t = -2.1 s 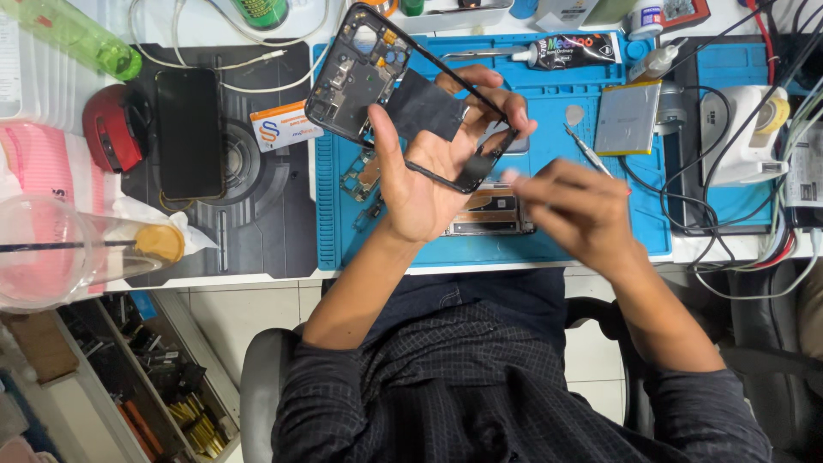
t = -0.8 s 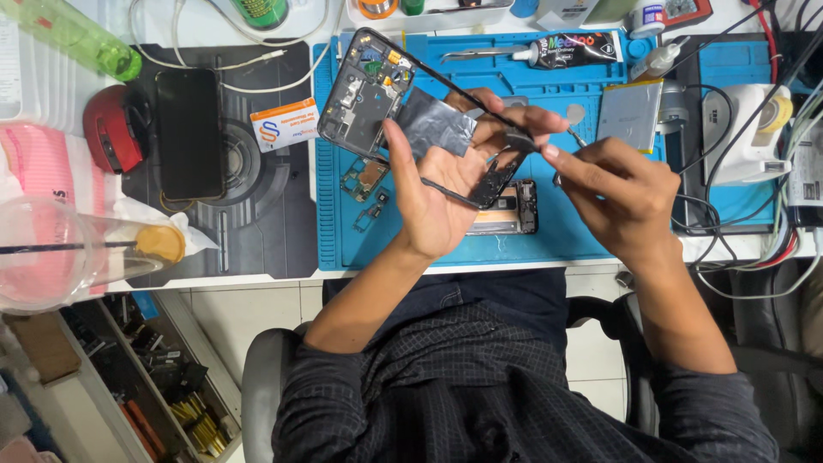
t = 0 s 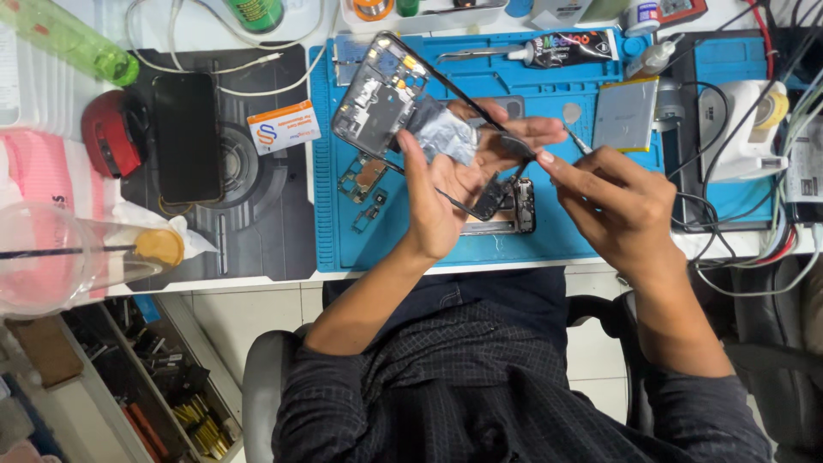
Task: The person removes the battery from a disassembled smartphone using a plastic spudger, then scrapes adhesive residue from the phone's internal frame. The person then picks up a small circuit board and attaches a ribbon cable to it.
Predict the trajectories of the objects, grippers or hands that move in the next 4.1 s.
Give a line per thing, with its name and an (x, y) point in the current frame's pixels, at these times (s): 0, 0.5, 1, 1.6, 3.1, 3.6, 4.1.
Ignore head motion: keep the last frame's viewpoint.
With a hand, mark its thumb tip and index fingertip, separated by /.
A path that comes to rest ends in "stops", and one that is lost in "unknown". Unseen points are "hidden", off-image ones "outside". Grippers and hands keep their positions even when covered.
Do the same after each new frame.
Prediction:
black phone midframe: (431, 126) (465, 126) (501, 141) (497, 147) (497, 187) (491, 190) (488, 190)
black cleaning brush tool: (536, 156) (533, 150) (578, 119) (536, 200) (591, 145) stops
left hand: (387, 129)/(500, 128) (440, 124)/(522, 135) (455, 139)/(533, 149) (462, 126)/(523, 113) (461, 152)/(533, 198) (453, 151)/(526, 198) (464, 151)/(538, 184)
right hand: (560, 183)/(546, 154) (558, 179)/(544, 149) (587, 151)/(584, 119) (577, 231)/(547, 202) (618, 175)/(604, 143) (616, 176)/(605, 148) (608, 172)/(598, 143)

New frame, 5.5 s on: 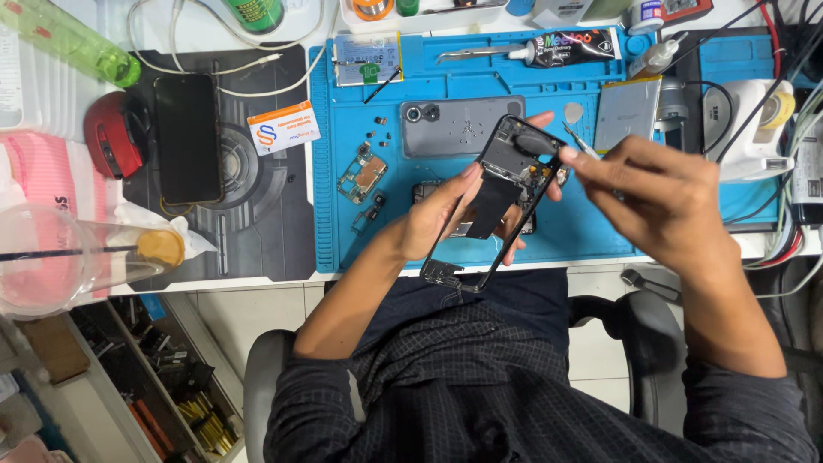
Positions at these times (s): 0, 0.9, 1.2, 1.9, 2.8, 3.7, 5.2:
black phone midframe: (494, 202) (492, 211) (494, 212) (531, 171) (468, 126) (490, 130) (432, 116)
black cleaning brush tool: (558, 153) (552, 151) (553, 153) (531, 156) (506, 205) (502, 206) hidden
left hand: (478, 155)/(538, 120) (475, 164)/(534, 147) (483, 166)/(543, 164) (497, 178)/(522, 88) (399, 160)/(449, 67) (416, 161)/(519, 112) (346, 106)/(431, 73)
right hand: (586, 183)/(567, 149) (585, 179)/(562, 152) (586, 184)/(564, 152) (548, 201)/(539, 160) (535, 246)/(513, 203) (528, 243)/(512, 202) unknown

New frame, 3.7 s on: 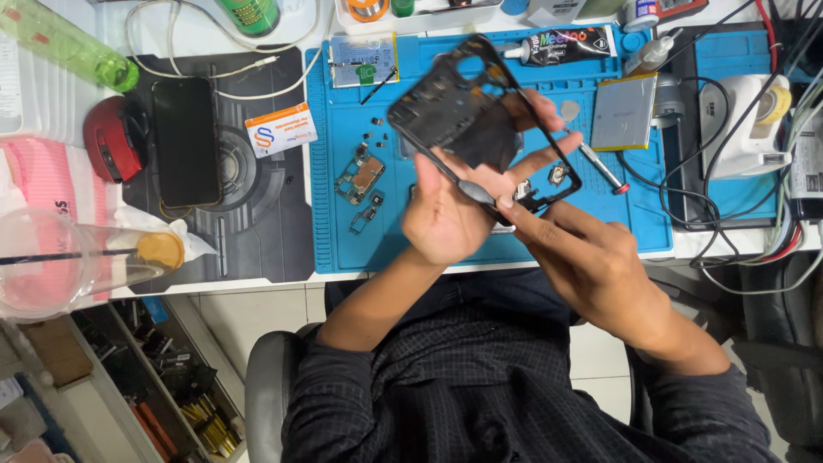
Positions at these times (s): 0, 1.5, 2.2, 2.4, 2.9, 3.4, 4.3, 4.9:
black phone midframe: (482, 129) (424, 115) (435, 113) (428, 114) (438, 119) (423, 116) (418, 121) (419, 125)
black cleaning brush tool: (496, 205) hidden (464, 186) (488, 205) (487, 205) (528, 192) (522, 212) (551, 181)
left hand: (408, 161)/(511, 110) (337, 106)/(422, 72) (351, 126)/(417, 62) (343, 130)/(406, 66) (350, 130)/(416, 66) (331, 137)/(397, 74) (325, 145)/(422, 92) (336, 169)/(386, 57)

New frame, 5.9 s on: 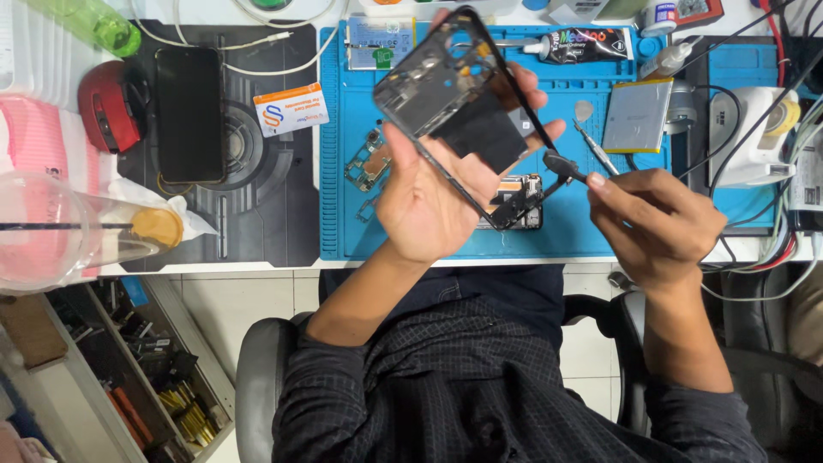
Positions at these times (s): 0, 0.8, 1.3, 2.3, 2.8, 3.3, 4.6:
black phone midframe: (471, 116) (529, 185) (523, 196) (503, 177) (515, 189) (520, 185) (463, 144)
black cleaning brush tool: (585, 177) (580, 147) (556, 155) (584, 164) (571, 147) (570, 143) (666, 143)
left hand: (379, 130)/(455, 60) (478, 146)/(548, 117) (487, 148)/(554, 132) (464, 121)/(535, 119) (486, 130)/(553, 138) (494, 130)/(553, 154) (411, 100)/(464, 62)
right hand: (591, 194)/(591, 176) (598, 167)/(599, 137) (588, 166)/(575, 150) (597, 193)/(594, 161) (583, 179)/(576, 150) (576, 188)/(566, 156) (679, 189)/(672, 152)

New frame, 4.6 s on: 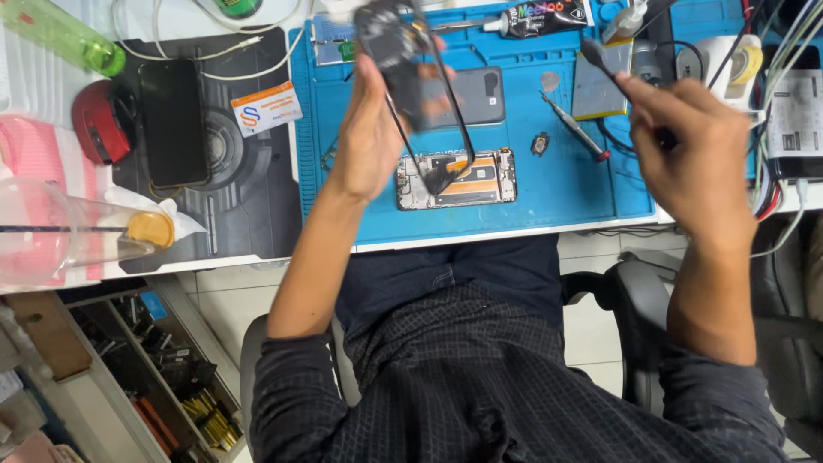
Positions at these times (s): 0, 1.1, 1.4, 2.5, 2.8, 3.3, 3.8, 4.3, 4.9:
black phone midframe: (417, 93) (457, 76) (489, 31) (448, 86) stops
black cleaning brush tool: (615, 77) (586, 122) stops
green circuit board with copper shield: (352, 140) (352, 140) (352, 140) (352, 140) (352, 140) (359, 137) (442, 119) (440, 100) (445, 99)
left hand: (366, 59)/(413, 23) (429, 146)/(366, 36) (377, 148)/(323, 38) (360, 169)/(320, 85) (364, 169)/(310, 80) (367, 170)/(296, 68) (446, 155)/(384, 44) (444, 144)/(361, 43) (354, 121)/(342, 73)
right hand: (638, 123)/(623, 85) (519, 116)/(519, 27) (526, 77)/(534, 8) (479, 116)/(468, 30) (480, 111)/(471, 26) (481, 109)/(473, 37) (485, 112)/(432, 98) (487, 106)/(419, 69) (473, 106)/(436, 53)

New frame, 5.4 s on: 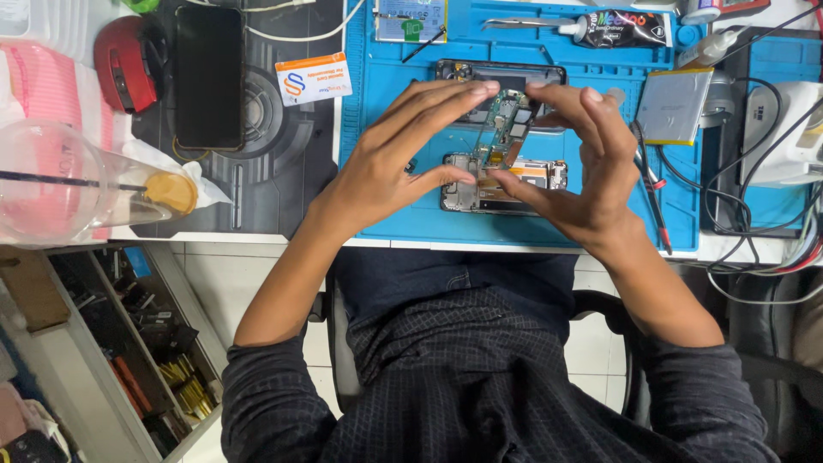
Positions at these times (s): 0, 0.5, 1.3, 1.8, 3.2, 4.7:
green circuit board with copper shield: (503, 131) (509, 148) (481, 121) (494, 111) (519, 121) (535, 185)
tiny black camera module with flex connector: (419, 83) (419, 83) hidden hidden (413, 67) (545, 137)
left hand: (472, 189)/(482, 94) (484, 196)/(490, 123) (465, 144)/(458, 103) (472, 130)/(466, 94) (408, 83)/(403, 69) (512, 158)/(528, 141)
right hand: (490, 173)/(585, 95) (557, 138)/(484, 105) (519, 104)/(482, 121) (530, 103)/(493, 114) (558, 109)/(519, 119) (544, 151)/(525, 153)

